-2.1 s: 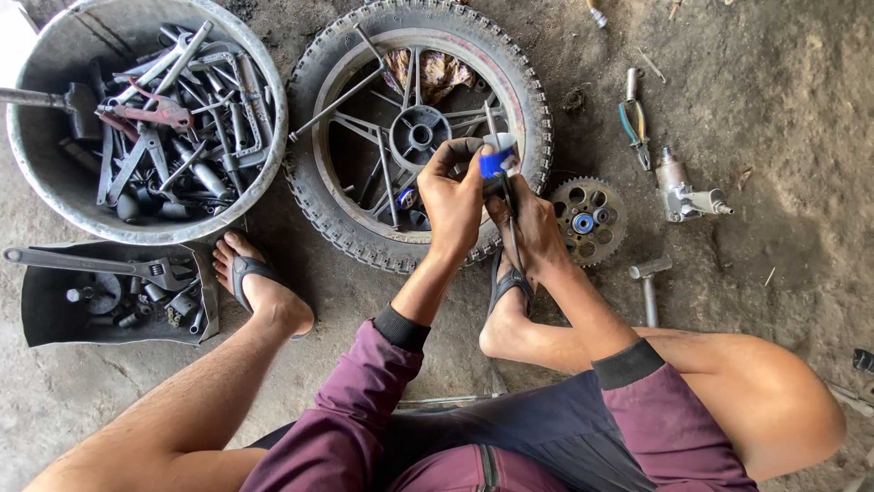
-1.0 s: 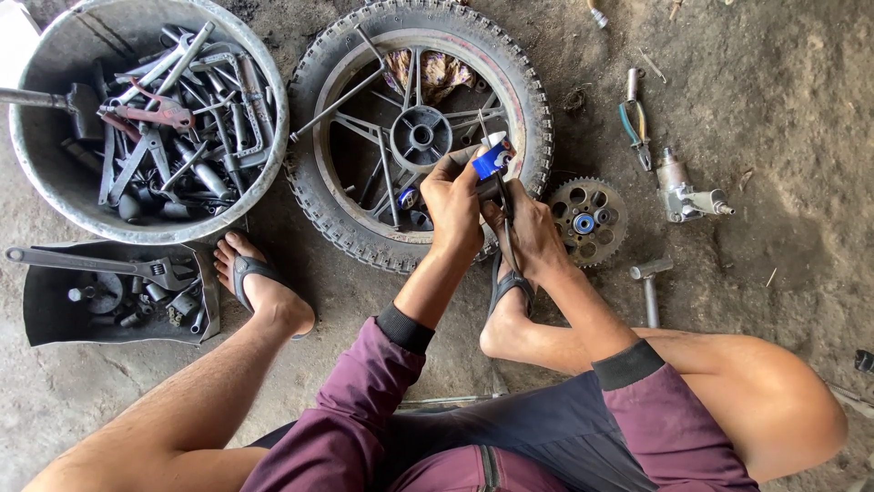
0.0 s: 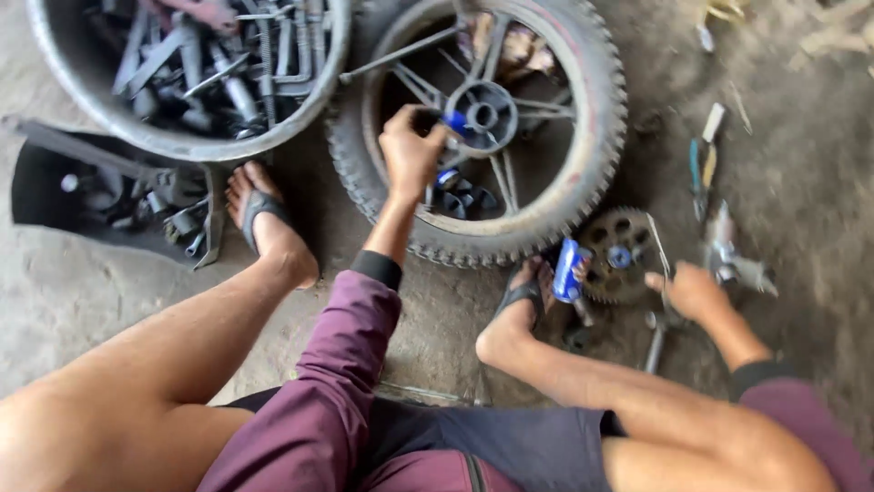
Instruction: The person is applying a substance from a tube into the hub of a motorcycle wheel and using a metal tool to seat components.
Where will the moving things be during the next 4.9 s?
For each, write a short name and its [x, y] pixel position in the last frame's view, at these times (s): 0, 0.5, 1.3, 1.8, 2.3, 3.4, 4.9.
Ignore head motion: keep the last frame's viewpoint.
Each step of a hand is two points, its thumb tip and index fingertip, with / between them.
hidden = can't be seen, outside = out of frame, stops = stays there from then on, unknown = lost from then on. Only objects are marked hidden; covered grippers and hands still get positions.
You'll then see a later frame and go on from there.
green-handled metal scissors: [665, 267] [605, 266] [605, 266] [605, 266] [605, 266] [605, 266] [627, 279]
thin blue and silver metal strip: [455, 122] [456, 97] [464, 107] [464, 104] [463, 108] [470, 112] [473, 166]
left hand: [443, 126]/[439, 112] [461, 101]/[453, 89] [457, 108]/[458, 97] [459, 106]/[460, 96] [462, 108]/[463, 100] [463, 110]/[464, 105] [497, 152]/[488, 149]
right hand: [647, 277]/[676, 280] [532, 160]/[531, 140] [475, 112]/[481, 97] [469, 106]/[467, 93] [470, 106]/[469, 101] [477, 112]/[470, 106] [625, 301]/[646, 275]

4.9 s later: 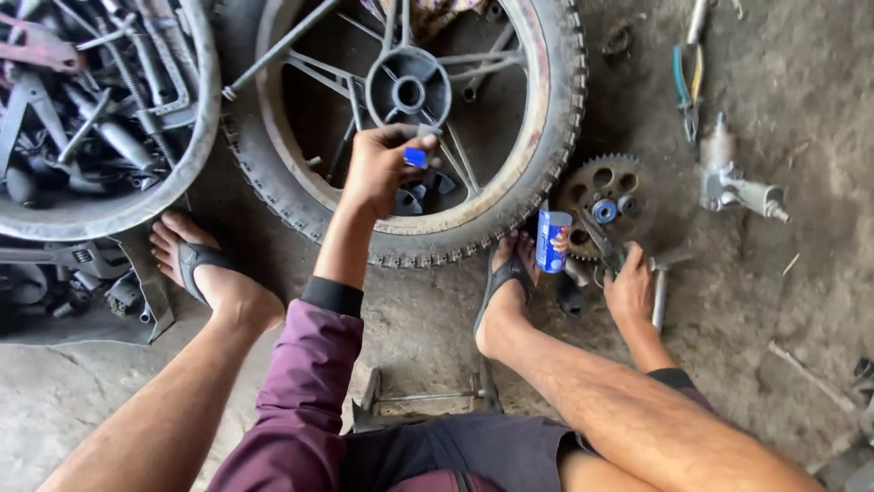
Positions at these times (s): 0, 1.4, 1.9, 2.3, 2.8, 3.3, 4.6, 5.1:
green-handled metal scissors: [610, 253] [522, 219] [520, 203] [463, 185] [463, 185] [463, 185] [478, 200] [516, 212]
thin blue and silver metal strip: [415, 157] [455, 189] [411, 133] [400, 94] [401, 84] [407, 88] [444, 116] [456, 100]
left hand: [440, 138]/[432, 132] [478, 190]/[470, 181] [414, 134]/[409, 120] [401, 94]/[393, 87] [398, 90]/[397, 82] [401, 91]/[400, 84] [443, 136]/[424, 84] [466, 143]/[433, 62]
right hand: [610, 275]/[631, 246] [496, 233]/[511, 219] [510, 229]/[528, 210] [439, 138]/[450, 116] [408, 89]/[411, 80] [414, 82]/[416, 83] [489, 224]/[502, 207] [491, 237]/[500, 243]

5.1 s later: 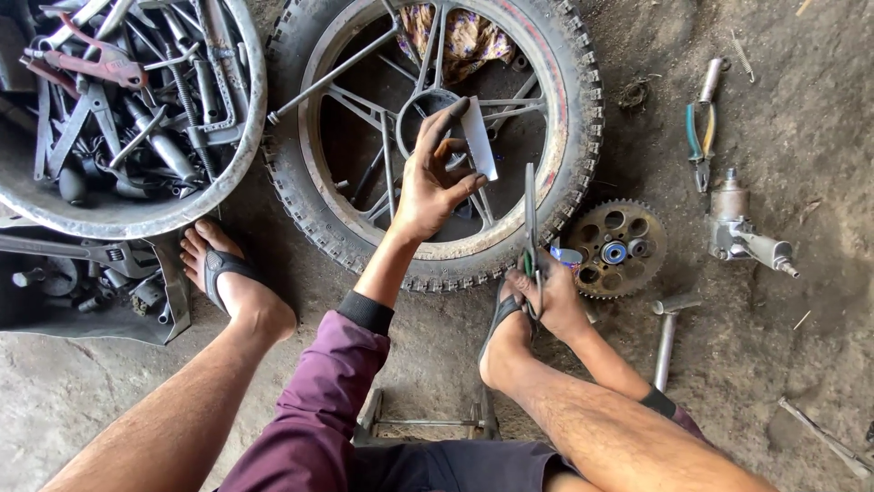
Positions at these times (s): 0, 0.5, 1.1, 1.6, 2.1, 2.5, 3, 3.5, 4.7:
green-handled metal scissors: [531, 243] [525, 238] [525, 239] [526, 240] [532, 243] [534, 243] [538, 242] [540, 240] [552, 230]
thin blue and silver metal strip: [479, 138] [507, 155] [508, 155] [506, 155] [516, 168] [523, 178] [528, 188] [530, 199] [502, 196]
left hand: [486, 177]/[461, 104] [508, 196]/[493, 121] [508, 195]/[495, 121] [508, 195]/[495, 121] [518, 206]/[505, 131] [524, 218]/[511, 143] [530, 226]/[518, 153] [529, 236]/[525, 163] [504, 214]/[494, 164]
right hand: [505, 266]/[514, 272] [515, 248]/[512, 258] [516, 250]/[514, 252] [511, 252]/[518, 256] [517, 249]/[523, 257] [522, 248]/[526, 257] [528, 244]/[528, 254] [527, 242]/[528, 253] [545, 257]/[570, 252]

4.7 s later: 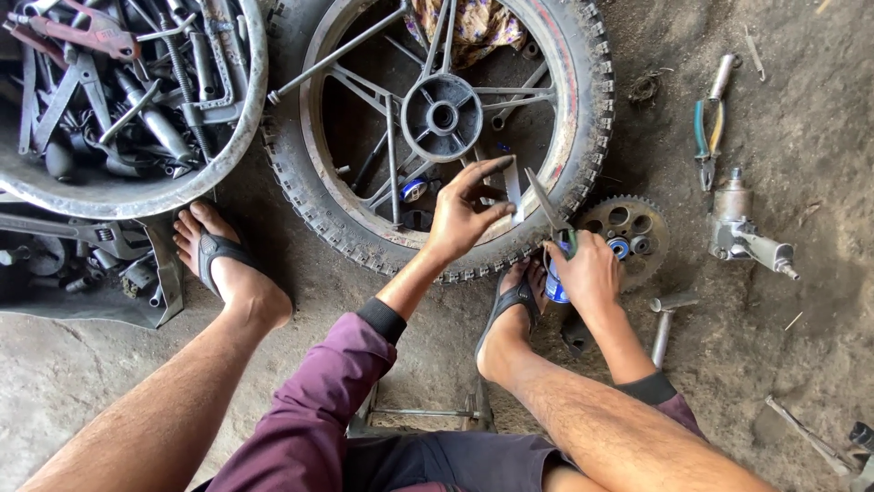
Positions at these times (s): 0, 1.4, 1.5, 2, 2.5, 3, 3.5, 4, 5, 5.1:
green-handled metal scissors: [559, 225] [544, 223] [544, 223] [544, 223] [544, 223] [544, 223] [552, 230] [548, 229] [562, 205] [561, 201]
thin blue and silver metal strip: [513, 189] [441, 111] [442, 111] [440, 109] [439, 107] [472, 147] [487, 144] [500, 149] [524, 201] [523, 201]
left hand: [515, 208]/[508, 156] [436, 125]/[431, 97] [436, 118]/[433, 99] [431, 112]/[427, 106] [433, 107]/[421, 102] [473, 150]/[456, 114] [495, 180]/[464, 103] [505, 188]/[490, 100] [513, 178]/[528, 179] [522, 182]/[533, 179]
right hand: [550, 252]/[576, 248] [456, 107]/[452, 105] [458, 107]/[455, 102] [455, 100]/[457, 103] [450, 104]/[454, 106] [477, 170]/[486, 165] [559, 255]/[575, 228] [565, 247]/[572, 239] [523, 214]/[552, 196] [523, 217]/[553, 198]

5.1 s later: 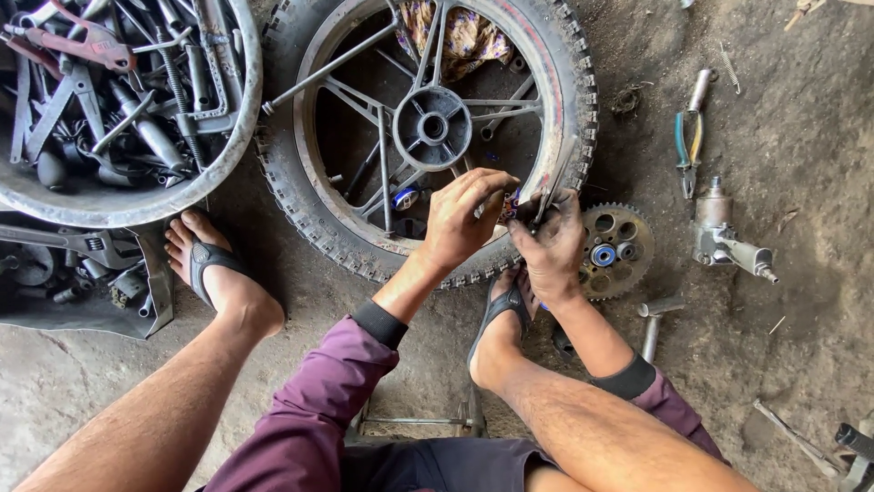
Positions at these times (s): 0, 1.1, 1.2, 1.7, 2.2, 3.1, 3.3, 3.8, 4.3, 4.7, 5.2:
green-handled metal scissors: [546, 205] [555, 184] [553, 193] [524, 245] stops
thin blue and silver metal strip: [509, 204] [505, 167] [493, 153] [488, 148] [500, 156] [506, 161] [508, 163] [509, 166] [510, 168] stops
left hand: [507, 185]/[518, 182] [512, 198]/[506, 139] [499, 184]/[488, 121] [499, 185]/[478, 110] [506, 193]/[489, 119] [510, 194]/[496, 124] [512, 193]/[496, 124] [510, 188]/[498, 127] [506, 183]/[489, 123] [514, 189]/[507, 148] [512, 190]/[503, 139]
right hand: [510, 221]/[539, 202] [578, 193]/[534, 191] [580, 205]/[532, 196] [520, 245]/[498, 252] [513, 244]/[508, 264] [513, 247]/[511, 259] [512, 247]/[514, 263] stops

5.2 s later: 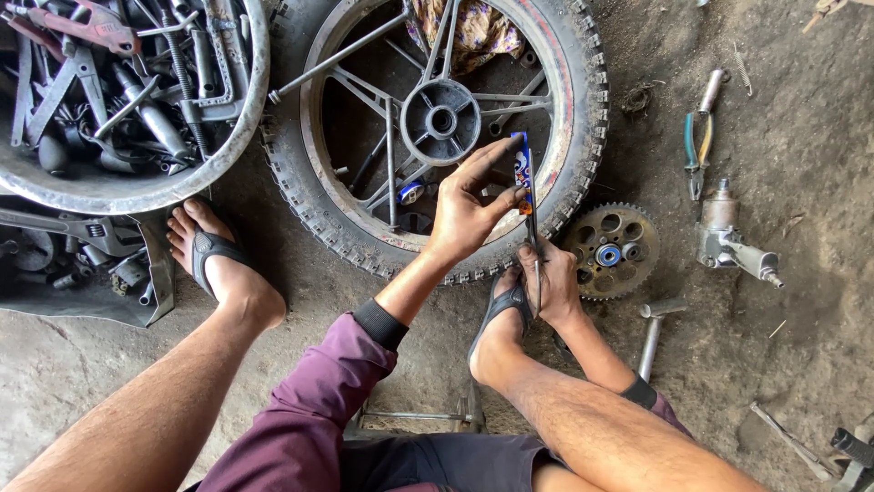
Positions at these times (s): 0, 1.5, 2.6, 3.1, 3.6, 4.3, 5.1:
thin blue and silver metal strip: [523, 172] [515, 179] [513, 171] [527, 173] [471, 134] [438, 111] [435, 109]
left hand: [523, 188]/[516, 136] [516, 194]/[500, 135] [436, 166]/[432, 126] [449, 160]/[439, 121] [447, 156]/[445, 148] [424, 117]/[421, 104] [428, 117]/[421, 103]
right hand: [520, 245]/[523, 263] [529, 238]/[540, 255] [528, 152]/[531, 144] [541, 157]/[544, 143] [479, 117]/[481, 109] [449, 111]/[455, 98] [447, 106]/[449, 97]

